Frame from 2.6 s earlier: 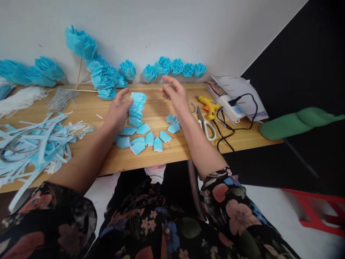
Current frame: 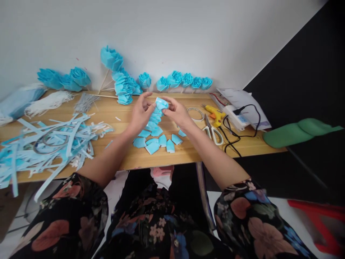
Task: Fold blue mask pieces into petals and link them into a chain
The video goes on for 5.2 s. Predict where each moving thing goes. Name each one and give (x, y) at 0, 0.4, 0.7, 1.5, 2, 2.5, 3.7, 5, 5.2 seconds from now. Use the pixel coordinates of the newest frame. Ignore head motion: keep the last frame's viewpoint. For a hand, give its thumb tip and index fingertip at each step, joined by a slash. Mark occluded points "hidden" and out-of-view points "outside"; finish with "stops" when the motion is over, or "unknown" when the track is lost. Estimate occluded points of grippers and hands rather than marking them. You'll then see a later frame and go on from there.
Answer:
chain of blue mask petals: (156, 114) (157, 117) (156, 117) (150, 116) stops
white-handled scissors: (211, 131) (211, 131) (211, 131) (211, 131) (211, 131) (209, 129) (240, 155) (202, 146) (208, 137)
thin roll of white tape: (196, 114) (196, 114) (196, 114) (196, 114) (196, 114) (200, 115) (195, 116) (183, 122) (187, 102)
left hand: (157, 103)/(152, 94) (157, 105)/(157, 110) (158, 105)/(156, 112) (146, 109)/(146, 106) (142, 105)/(142, 101) (200, 120)/(198, 121) (195, 115)/(192, 118) (178, 125)/(173, 133) (187, 108)/(187, 108)
right hand: (161, 111)/(160, 98) (162, 113)/(159, 100) (168, 108)/(165, 99) (195, 106)/(191, 105) (217, 121)/(211, 119) (206, 132)/(209, 128) (264, 169)/(216, 145) (205, 146)/(184, 146) (210, 140)/(192, 131)

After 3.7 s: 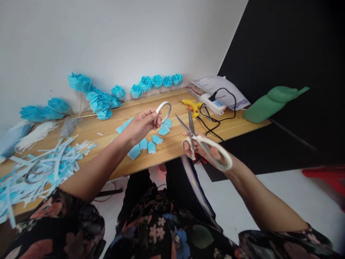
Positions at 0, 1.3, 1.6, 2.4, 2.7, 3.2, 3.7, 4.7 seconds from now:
white-handled scissors: (198, 140) (164, 141) (173, 130) (176, 120) stops
thin roll of white tape: (163, 114) (156, 122) (161, 103) (158, 107) stops
small piece of white tape: hidden hidden (160, 117) (152, 117) (141, 113) (133, 99) (134, 106) (127, 96)
left hand: (159, 113)/(159, 116) (148, 127)/(148, 135) (159, 108)/(162, 108) (154, 119)/(151, 123) (142, 113)/(139, 119) (116, 120)/(119, 122) (124, 120)/(127, 119) (123, 111)/(124, 118)
right hand: (216, 148)/(183, 136) (165, 140)/(153, 144) (172, 133)/(162, 128) (176, 117)/(180, 117) (140, 112)/(145, 115) (137, 104)/(134, 102) (141, 118)/(135, 108) (132, 112)/(126, 98)

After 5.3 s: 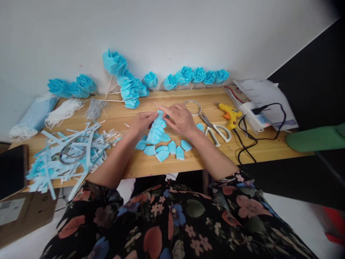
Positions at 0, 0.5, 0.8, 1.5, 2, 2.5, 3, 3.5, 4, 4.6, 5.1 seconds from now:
chain of blue mask petals: (157, 128) (158, 124) (160, 124) (160, 126) (157, 122) stops
small piece of white tape: (157, 105) (162, 98) (170, 91) (168, 93) (165, 111) (161, 114) (159, 113) stops
left hand: (161, 115)/(158, 121) (159, 112)/(157, 116) (160, 112)/(158, 116) (163, 117)/(162, 117) (160, 113)/(159, 112) (159, 112)/(158, 113) (158, 112)/(157, 113) (159, 112)/(158, 113) (158, 112)/(159, 113) (158, 111)/(159, 114) (158, 111)/(158, 112)
right hand: (164, 117)/(155, 106) (166, 115)/(159, 100) (164, 114)/(167, 94) (162, 116)/(165, 95) (166, 111)/(168, 113) (164, 114)/(164, 116) (162, 113)/(161, 114) (162, 113)/(160, 113) (162, 113)/(159, 113) (163, 114)/(159, 112) (164, 110)/(159, 113)

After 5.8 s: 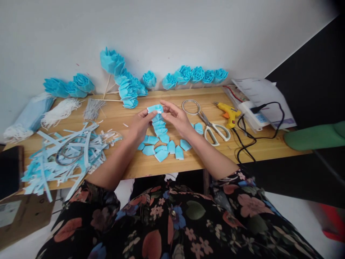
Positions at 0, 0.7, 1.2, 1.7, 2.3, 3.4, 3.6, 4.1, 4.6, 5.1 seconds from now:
right hand: (160, 114)/(158, 102) (164, 113)/(160, 102) (161, 117)/(157, 105) (164, 115)/(159, 103) (162, 112)/(162, 100) (166, 111)/(164, 106) (163, 112)/(163, 114) (162, 113)/(161, 116) (163, 114)/(160, 117) (166, 108)/(163, 103)

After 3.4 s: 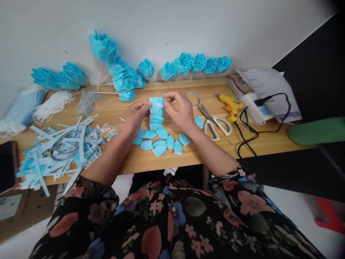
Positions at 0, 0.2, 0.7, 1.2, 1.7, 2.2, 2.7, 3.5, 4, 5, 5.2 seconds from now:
right hand: (164, 103)/(161, 99) (161, 105)/(161, 107) (160, 106)/(159, 109) (161, 106)/(158, 110) (164, 101)/(161, 95) (159, 109)/(156, 98) (159, 111)/(154, 98) (159, 109)/(156, 97) (166, 102)/(164, 101) (163, 109)/(163, 113) (162, 108)/(163, 112)

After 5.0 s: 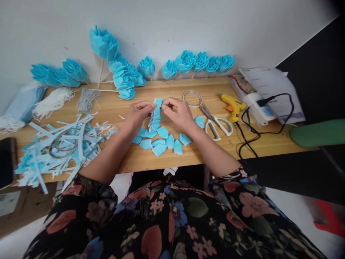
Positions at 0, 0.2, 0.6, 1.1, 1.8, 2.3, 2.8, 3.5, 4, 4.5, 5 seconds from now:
right hand: (163, 107)/(163, 111) (162, 106)/(163, 111) (164, 107)/(163, 111) (164, 100)/(164, 100) (161, 108)/(157, 95) (162, 108)/(157, 93) (160, 104)/(160, 106) (161, 104)/(159, 107) (164, 101)/(161, 100) (162, 107)/(158, 93) (160, 110)/(154, 96)

